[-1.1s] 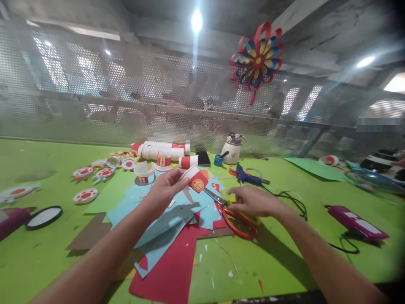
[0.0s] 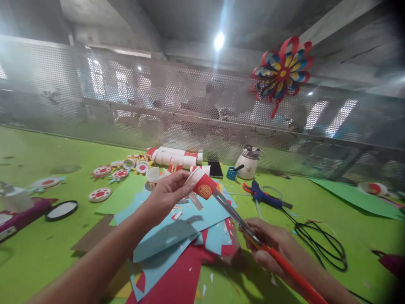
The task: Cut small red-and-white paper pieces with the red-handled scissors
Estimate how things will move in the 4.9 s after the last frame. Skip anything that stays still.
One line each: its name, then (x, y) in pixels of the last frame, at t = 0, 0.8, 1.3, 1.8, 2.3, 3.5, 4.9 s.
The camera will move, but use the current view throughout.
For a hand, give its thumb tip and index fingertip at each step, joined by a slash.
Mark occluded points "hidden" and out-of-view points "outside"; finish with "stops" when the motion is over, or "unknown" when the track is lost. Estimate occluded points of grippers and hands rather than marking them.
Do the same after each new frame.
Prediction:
red-and-yellow-handled scissors: (254, 239) (256, 243) (257, 242) (258, 243) (259, 245) (255, 247) (262, 268)
red-and-white paper cup section with gold emblem: (202, 184) (203, 188) (204, 187) (204, 189) (204, 190) (201, 195) (184, 225)
left hand: (196, 186)/(200, 182) (198, 189)/(204, 184) (198, 189)/(205, 184) (198, 189)/(205, 183) (199, 190)/(206, 183) (200, 189)/(208, 187) (193, 215)/(203, 217)
right hand: (256, 256)/(242, 241) (253, 254)/(235, 242) (245, 256)/(234, 233) (247, 259)/(236, 238) (247, 260)/(237, 237) (243, 260)/(234, 246) (273, 303)/(238, 266)

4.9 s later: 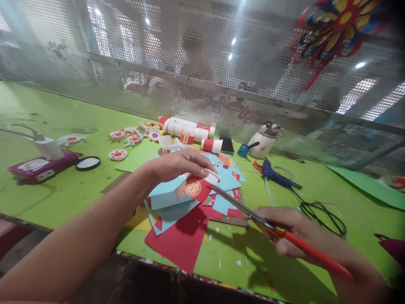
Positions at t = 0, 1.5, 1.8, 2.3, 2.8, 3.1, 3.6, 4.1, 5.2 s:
red-and-yellow-handled scissors: (269, 227) (271, 201) (265, 207) (262, 209) (263, 202) (263, 195) (270, 191) (272, 193) (260, 179)
red-and-white paper cup section with gold emblem: (198, 184) (224, 147) (220, 148) (216, 150) (223, 144) (222, 151) (220, 162) stops
small red paper piece: hidden hidden hidden hidden (219, 160) (220, 163) (224, 167) (233, 182) (234, 185)
left hand: (208, 176)/(218, 179) (217, 151)/(208, 170) (225, 154)/(226, 157) (221, 157)/(219, 162) (225, 161)/(218, 167) (222, 167)/(219, 172) (224, 168)/(227, 166) (234, 180)/(226, 181) (233, 183)/(231, 186)
right hand: (279, 251)/(245, 223) (266, 202)/(246, 198) (255, 208)/(241, 201) (253, 210)/(238, 204) (255, 200)/(243, 203) (252, 190)/(253, 202) (272, 186)/(254, 197) (265, 200)/(254, 195) (242, 187)/(242, 175)

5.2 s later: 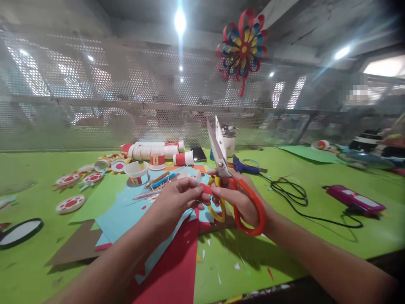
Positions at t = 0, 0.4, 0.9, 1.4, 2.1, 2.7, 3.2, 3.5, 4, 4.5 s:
red-and-yellow-handled scissors: (227, 176) (231, 179) (229, 182) (223, 195) (223, 201) stops
small red paper piece: (207, 190) (209, 191) (208, 189) (177, 163) (177, 163) stops
left hand: (206, 188)/(205, 192) (206, 188)/(207, 193) (209, 191)/(205, 191) (179, 163)/(178, 166) (180, 164)/(176, 167) (180, 164)/(175, 167) (180, 165)/(175, 167) (180, 165)/(174, 166) (180, 167)/(174, 168) (178, 170)/(174, 167)
right hand: (214, 189)/(212, 177) (216, 191)/(213, 177) (213, 192)/(212, 179) (212, 199)/(211, 203) (211, 207)/(211, 211) (211, 208)/(209, 209) (211, 206)/(207, 204) (211, 206)/(207, 207) (211, 206)/(204, 202) (211, 206)/(206, 205)

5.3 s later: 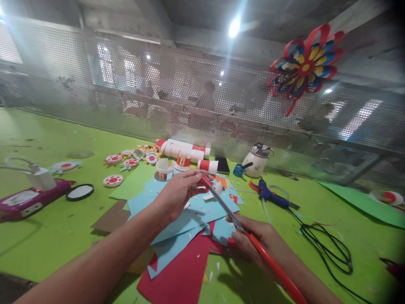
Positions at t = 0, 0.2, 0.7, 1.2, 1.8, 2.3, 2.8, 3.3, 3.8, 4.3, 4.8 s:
red-and-yellow-handled scissors: (245, 232) (245, 232) (245, 233) (244, 232) (244, 233) (244, 233) (242, 231) (245, 231) (244, 221) (245, 218) (258, 213)
small red paper piece: (206, 180) (205, 181) (205, 180) (204, 181) (204, 183) (204, 184) (204, 185) (205, 183) (202, 174) (209, 176) (227, 209)
left hand: (206, 174)/(211, 176) (205, 176)/(210, 179) (204, 175)/(211, 177) (203, 175)/(212, 177) (205, 179)/(211, 179) (206, 180)/(211, 181) (206, 179)/(208, 181) (205, 177)/(202, 180) (201, 171)/(198, 172) (209, 176)/(204, 179) (227, 204)/(226, 205)
right hand: (231, 233)/(227, 236) (230, 233)/(226, 236) (231, 233)/(227, 236) (230, 233)/(225, 234) (229, 233)/(225, 233) (228, 235)/(223, 234) (230, 233)/(226, 235) (232, 231)/(228, 238) (234, 220)/(232, 232) (241, 218)/(236, 231) (246, 220)/(240, 209)

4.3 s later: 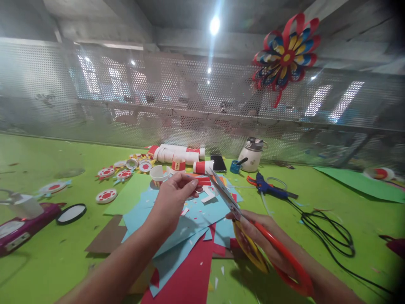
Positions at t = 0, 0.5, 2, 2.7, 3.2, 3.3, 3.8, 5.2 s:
red-and-yellow-handled scissors: (243, 219) (255, 212) (249, 216) (242, 225) (245, 232) stops
small red paper piece: (202, 181) (223, 213) (225, 221) (198, 180) (207, 188) stops
left hand: (201, 181)/(197, 184) (222, 207)/(222, 209) (229, 213)/(223, 222) (199, 178)/(195, 180) (208, 185)/(206, 190) stops
right hand: (238, 220)/(236, 233) (243, 222)/(237, 210) (237, 224)/(231, 211) (237, 226)/(227, 233) (240, 233)/(225, 233) (241, 233)/(225, 233) (237, 231)/(225, 234) (234, 228)/(233, 244)

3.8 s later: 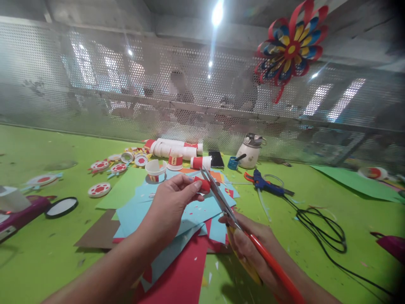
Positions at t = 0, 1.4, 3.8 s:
red-and-yellow-handled scissors: (239, 227) (240, 228) (257, 249)
small red paper piece: (202, 185) (203, 185) (190, 191)
left hand: (204, 182)/(202, 187) (205, 182)/(202, 187) (195, 187)/(190, 186)
right hand: (233, 228)/(221, 231) (230, 225)/(229, 240) (252, 268)/(240, 271)

